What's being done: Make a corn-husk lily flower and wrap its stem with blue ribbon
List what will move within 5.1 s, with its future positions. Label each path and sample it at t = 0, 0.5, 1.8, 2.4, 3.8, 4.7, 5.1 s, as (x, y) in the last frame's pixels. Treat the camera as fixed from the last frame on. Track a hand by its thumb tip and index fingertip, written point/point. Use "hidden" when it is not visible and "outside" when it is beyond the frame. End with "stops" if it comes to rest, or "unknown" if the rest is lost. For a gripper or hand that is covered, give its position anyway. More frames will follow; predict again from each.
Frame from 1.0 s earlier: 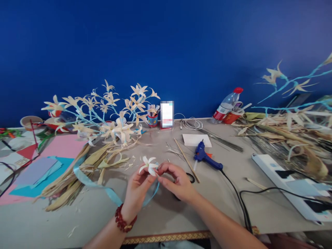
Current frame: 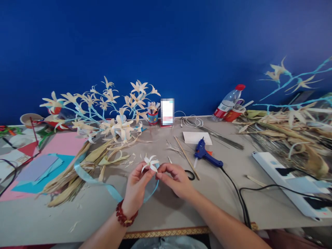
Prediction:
white corn-husk lily flower: (150, 163) (151, 164) (154, 170) (164, 153) (121, 129) stops
light blue ribbon: (106, 185) (106, 185) (105, 186) (103, 188) (86, 190) (89, 189) (93, 202)
left hand: (153, 169)/(152, 168) (154, 169)/(153, 166) (155, 173)/(157, 171) (158, 172)/(158, 166) (160, 172)/(161, 174) (163, 174)/(161, 176) (178, 194)/(167, 207)
right hand: (158, 174)/(159, 179) (159, 175)/(160, 179) (158, 175)/(158, 171) (169, 161)/(167, 160) (158, 135)/(158, 135) (169, 138)/(170, 144) (163, 166)/(170, 173)

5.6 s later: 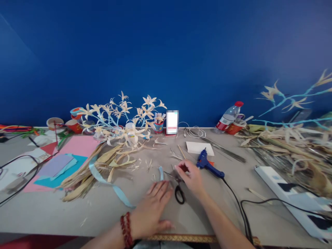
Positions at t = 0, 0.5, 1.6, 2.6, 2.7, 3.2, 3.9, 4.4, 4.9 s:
wide piece of corn husk: hidden hidden hidden (123, 148) (126, 150) (165, 170) (169, 178) (168, 173) (168, 174)
left hand: (176, 231)/(177, 190) (150, 205)/(155, 184) (153, 149)/(156, 151) (133, 154)/(134, 151) (137, 155)/(136, 149) (157, 173)/(161, 168) (169, 177)/(166, 180) stops
right hand: (178, 166)/(179, 170) (174, 170)/(176, 173) (176, 168)/(178, 174) (174, 170)/(177, 176) (175, 170)/(177, 175) (167, 181)/(169, 186) (172, 174)/(172, 183) (169, 178)/(171, 180) (168, 180)/(172, 181)

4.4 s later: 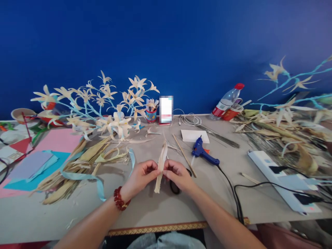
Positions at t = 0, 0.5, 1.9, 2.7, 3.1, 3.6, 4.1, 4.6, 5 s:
wide piece of corn husk: (161, 167) (162, 168) (94, 230) (114, 152) stops
long thin corn-husk strip: hidden hidden (192, 148) (185, 152) (190, 153) (191, 153) (195, 173) (196, 179) (196, 173)
left hand: (162, 171)/(158, 173) (161, 172)/(158, 174) (90, 244)/(87, 247) (159, 174)/(161, 170) (169, 171)/(166, 176) (171, 173)/(170, 175) (163, 165)/(163, 169) (164, 167)/(166, 169) (163, 169)/(164, 172)
right hand: (162, 172)/(165, 173) (162, 173)/(166, 174) (191, 150)/(193, 152) (176, 160)/(177, 163) (173, 164)/(173, 167) (174, 163)/(174, 166) (168, 167)/(169, 171) (170, 170)/(172, 174) (169, 170)/(170, 173)

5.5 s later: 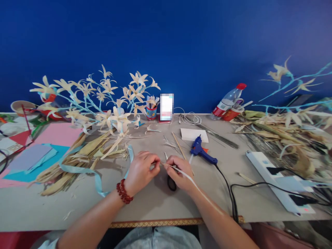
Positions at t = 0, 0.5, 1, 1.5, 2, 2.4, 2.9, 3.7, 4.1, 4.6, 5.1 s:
long thin corn-husk strip: (192, 181) (193, 183) (193, 187) (197, 186) (192, 188) (193, 184) (195, 194) (195, 188) (191, 201) (189, 200) (194, 189)
left hand: (157, 162)/(159, 164) (161, 165)/(162, 170) (156, 161)/(156, 164) (155, 159)/(159, 156) (156, 161)/(157, 165) (156, 159)/(156, 165) (160, 165)/(162, 169) (158, 165)/(158, 171) (161, 167)/(161, 172) (159, 165)/(159, 171) (160, 165)/(161, 168)
right hand: (166, 166)/(168, 171) (166, 166)/(168, 171) (167, 165)/(169, 172) (171, 165)/(171, 170) (169, 167)/(169, 171) (166, 165)/(167, 165) (165, 165)/(164, 166) (165, 164)/(164, 164) (167, 165)/(166, 167) (164, 164)/(164, 168) (169, 162)/(168, 165)

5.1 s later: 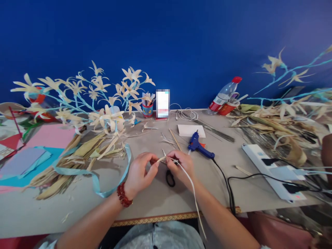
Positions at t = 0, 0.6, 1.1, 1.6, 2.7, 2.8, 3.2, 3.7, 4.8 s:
long thin corn-husk strip: (192, 184) (193, 164) (188, 166) (190, 166) (190, 170) (190, 172) (184, 160) (181, 160) (180, 160)
left hand: (158, 162)/(159, 165) (157, 161)/(157, 169) (158, 163)/(158, 171) (157, 162)/(157, 170) (156, 161)/(155, 170) (156, 162)/(156, 170) (155, 161)/(154, 170) (155, 160)/(154, 169) (153, 153)/(156, 161)
right hand: (167, 159)/(166, 162) (167, 160)/(166, 161) (167, 158)/(166, 161) (167, 158)/(166, 162) (165, 160)/(165, 162) (166, 159)/(165, 163) (171, 153)/(171, 158) (169, 156)/(168, 157) (186, 142)/(185, 142)

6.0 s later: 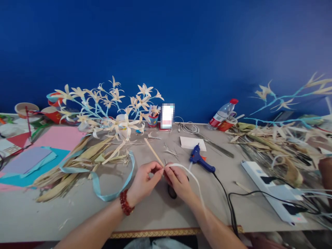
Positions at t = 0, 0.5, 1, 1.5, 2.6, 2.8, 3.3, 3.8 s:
long thin corn-husk strip: (196, 180) (198, 175) (191, 162) (189, 158) (208, 180) (194, 160) (173, 157) (168, 165)
thin wooden stick: (158, 158) (162, 157) (164, 157) (163, 159) (165, 156) (162, 159) (164, 160) (166, 157)
left hand: (163, 169)/(163, 176) (163, 169)/(164, 173) (165, 170)/(165, 171) (164, 170)/(164, 174) (163, 167)/(161, 169) (164, 170)/(164, 173) stops
right hand: (166, 167)/(167, 178) (168, 166)/(168, 178) (169, 166)/(168, 179) (168, 168)/(169, 182) (174, 168)/(169, 180) (168, 170)/(168, 184) (169, 171)/(171, 185) (172, 169)/(172, 185)

